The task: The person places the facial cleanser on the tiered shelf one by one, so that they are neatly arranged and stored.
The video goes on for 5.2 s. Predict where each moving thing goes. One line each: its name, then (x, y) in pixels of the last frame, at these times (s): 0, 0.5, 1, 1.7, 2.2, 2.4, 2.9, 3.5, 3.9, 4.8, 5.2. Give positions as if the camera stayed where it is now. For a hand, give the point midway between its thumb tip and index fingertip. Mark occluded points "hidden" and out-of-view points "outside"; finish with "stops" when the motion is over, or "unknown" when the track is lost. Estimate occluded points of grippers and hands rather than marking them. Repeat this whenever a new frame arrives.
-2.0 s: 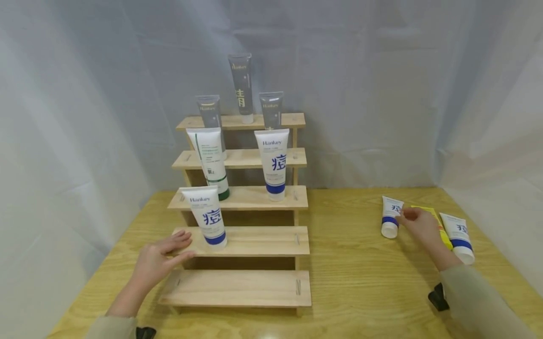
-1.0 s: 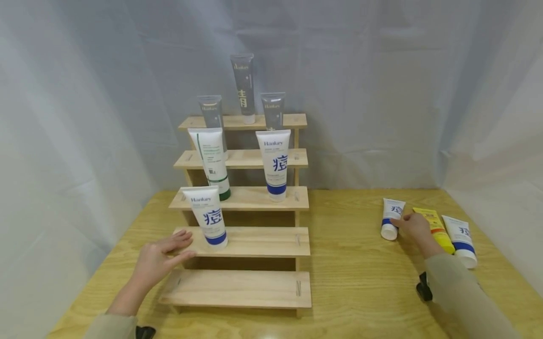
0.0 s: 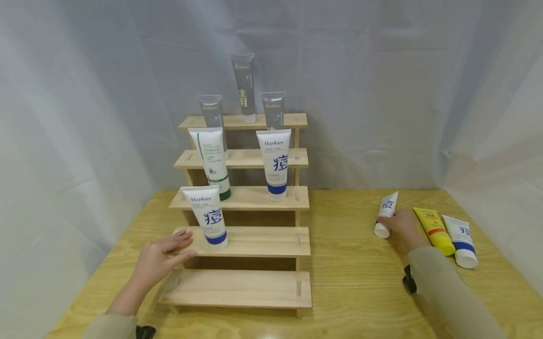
white and blue cleanser tube: (387, 215) (387, 215) (386, 215) (371, 212) (355, 211) (348, 210) (327, 210) (303, 210) (291, 209) (278, 212) (277, 214)
right hand: (374, 219) (375, 218) (376, 220) (361, 219) (348, 218) (342, 219) (321, 220) (299, 221) (288, 219) (275, 221) (274, 222)

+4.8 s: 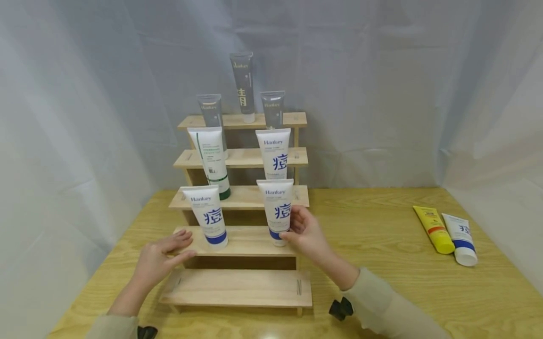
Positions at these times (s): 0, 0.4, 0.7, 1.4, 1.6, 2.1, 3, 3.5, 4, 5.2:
right hand: (275, 220) (274, 221) (274, 221) (289, 219) (300, 218) (336, 217) (396, 218) (422, 218) (432, 219) (421, 231)

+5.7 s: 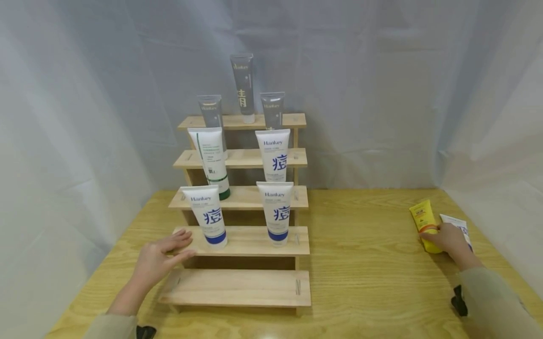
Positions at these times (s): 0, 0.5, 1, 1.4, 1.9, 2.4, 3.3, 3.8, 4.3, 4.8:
yellow cleanser tube: (426, 226) (421, 224) (396, 219) (376, 220) (359, 224) (346, 230) (317, 244) (280, 255) (242, 259) (219, 262)
right hand: (416, 234) (412, 230) (389, 227) (370, 230) (351, 233) (337, 241) (305, 252) (272, 263) (240, 270) (218, 272)

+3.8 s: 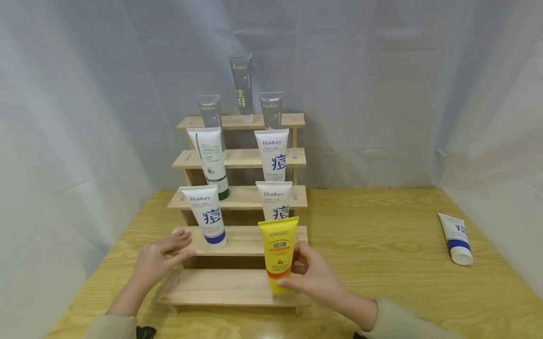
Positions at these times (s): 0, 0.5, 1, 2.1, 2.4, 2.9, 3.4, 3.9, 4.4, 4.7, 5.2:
yellow cleanser tube: (279, 254) (241, 258) (218, 262) (206, 268) (209, 268) stops
right hand: (271, 262) (239, 270) (218, 272) (209, 277) (211, 276) (212, 271) (214, 273) (217, 272) (241, 269) (270, 267) (320, 253)

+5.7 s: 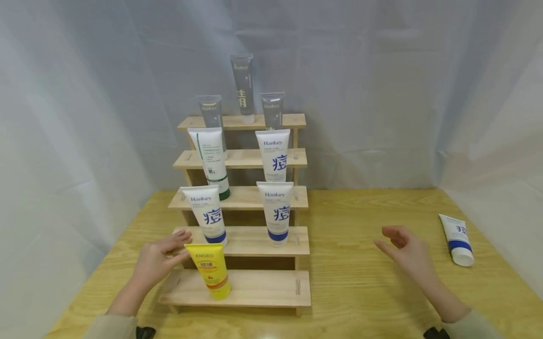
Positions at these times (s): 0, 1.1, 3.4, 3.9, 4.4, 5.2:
white and blue cleanser tube: (457, 239) (457, 239) hidden hidden (437, 231) (390, 227)
right hand: (368, 232) (441, 224) unknown

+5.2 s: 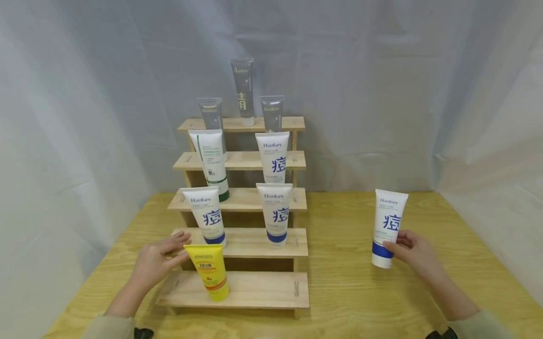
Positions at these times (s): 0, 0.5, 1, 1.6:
white and blue cleanser tube: (387, 228) (353, 239) (301, 259) hidden
right hand: (375, 235) (338, 246) (293, 258) unknown

